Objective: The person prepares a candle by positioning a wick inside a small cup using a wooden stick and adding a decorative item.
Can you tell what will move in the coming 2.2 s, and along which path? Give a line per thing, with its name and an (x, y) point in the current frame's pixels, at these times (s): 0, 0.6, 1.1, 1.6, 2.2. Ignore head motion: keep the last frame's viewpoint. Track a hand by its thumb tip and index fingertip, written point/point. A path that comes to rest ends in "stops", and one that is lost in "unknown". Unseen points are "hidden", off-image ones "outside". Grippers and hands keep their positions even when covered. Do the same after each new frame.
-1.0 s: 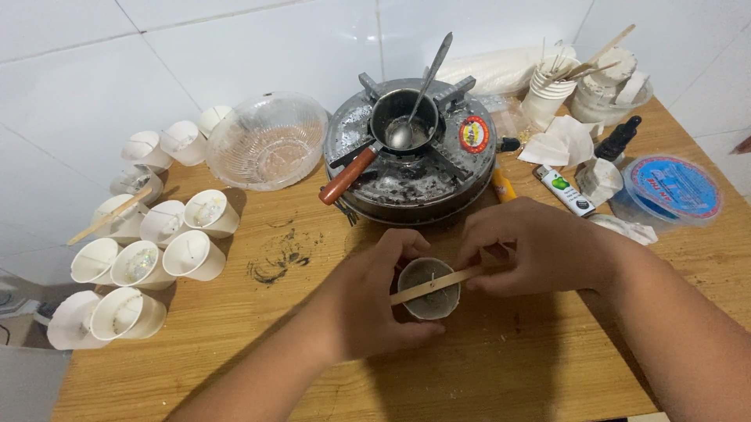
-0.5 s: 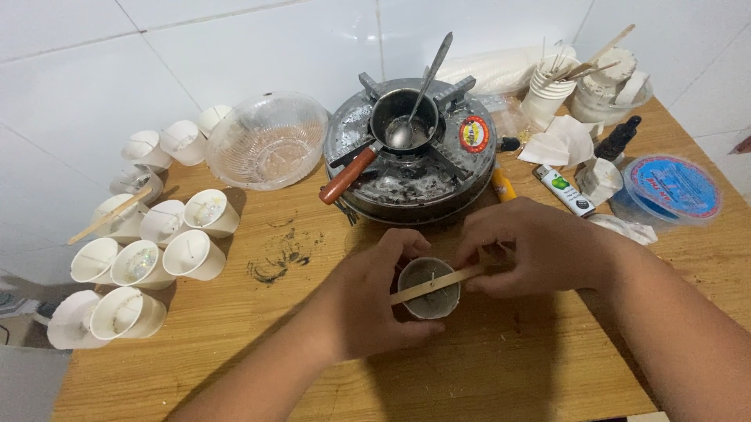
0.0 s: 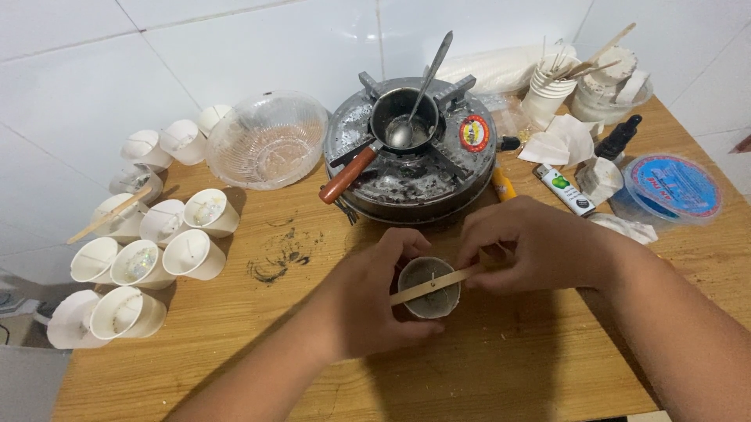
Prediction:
wooden stick: (437, 284) (431, 276) (485, 259) (457, 281) (452, 286)
small translucent candle cup: (428, 290) (427, 292) (422, 294) (335, 222) (374, 256)
left hand: (436, 335)/(427, 252) (423, 346)/(421, 239) (423, 339)/(428, 272) (364, 265)/(340, 190) (396, 299)/(380, 228)
right hand: (466, 283)/(464, 279) (480, 265)/(473, 249) (533, 256)/(527, 250) (607, 282)/(597, 270) (508, 269)/(510, 264)

